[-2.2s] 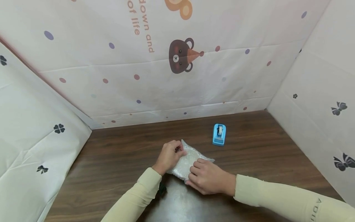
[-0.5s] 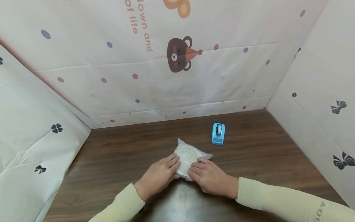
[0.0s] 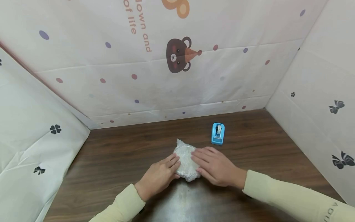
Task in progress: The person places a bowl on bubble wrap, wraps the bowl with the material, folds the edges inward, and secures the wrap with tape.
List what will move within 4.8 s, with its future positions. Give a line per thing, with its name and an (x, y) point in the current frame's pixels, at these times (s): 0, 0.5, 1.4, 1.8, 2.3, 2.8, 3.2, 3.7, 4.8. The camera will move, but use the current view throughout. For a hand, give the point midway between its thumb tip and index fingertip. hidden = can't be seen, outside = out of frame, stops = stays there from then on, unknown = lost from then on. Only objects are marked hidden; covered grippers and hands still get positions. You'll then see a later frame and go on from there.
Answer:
strip of clear tape: hidden hidden hidden hidden hidden hidden (218, 135) (218, 134) (217, 144)
right hand: (194, 164) (212, 141) (223, 136) (222, 138) (221, 138) (222, 135) (221, 134) (221, 135) (220, 148)

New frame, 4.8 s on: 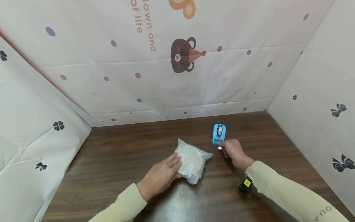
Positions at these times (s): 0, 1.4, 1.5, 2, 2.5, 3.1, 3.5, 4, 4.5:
strip of clear tape: (220, 144) (220, 146) (219, 146) (219, 146) (220, 146) (218, 149) (214, 150) (188, 149) (181, 148)
left hand: (181, 172) (181, 171) (181, 171) (182, 170) (182, 171) (182, 170) (182, 170) (183, 163) (183, 158)
right hand: (223, 148) (222, 150) (222, 151) (222, 151) (222, 149) (221, 152) (215, 150) (189, 149) (183, 152)

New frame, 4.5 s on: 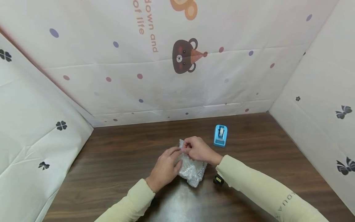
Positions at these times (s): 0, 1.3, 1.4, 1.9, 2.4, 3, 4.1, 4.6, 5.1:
right hand: (185, 153) (180, 148) (179, 147) (178, 142) (183, 151) (181, 152) (197, 142) (215, 135) (227, 137)

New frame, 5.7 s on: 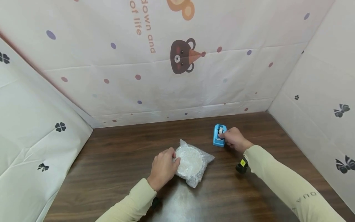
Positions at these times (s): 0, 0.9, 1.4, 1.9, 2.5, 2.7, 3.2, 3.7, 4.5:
strip of clear tape: (220, 135) (222, 141) (222, 147) (220, 150) (200, 163) (195, 169) (192, 172) (193, 171) (190, 169)
left hand: (177, 160) (177, 161) (178, 163) (183, 170) (189, 179) (189, 176) (192, 178) (190, 178) (192, 173)
right hand: (223, 139) (224, 144) (223, 150) (221, 153) (201, 167) (198, 174) (197, 176) (197, 174) (194, 176)

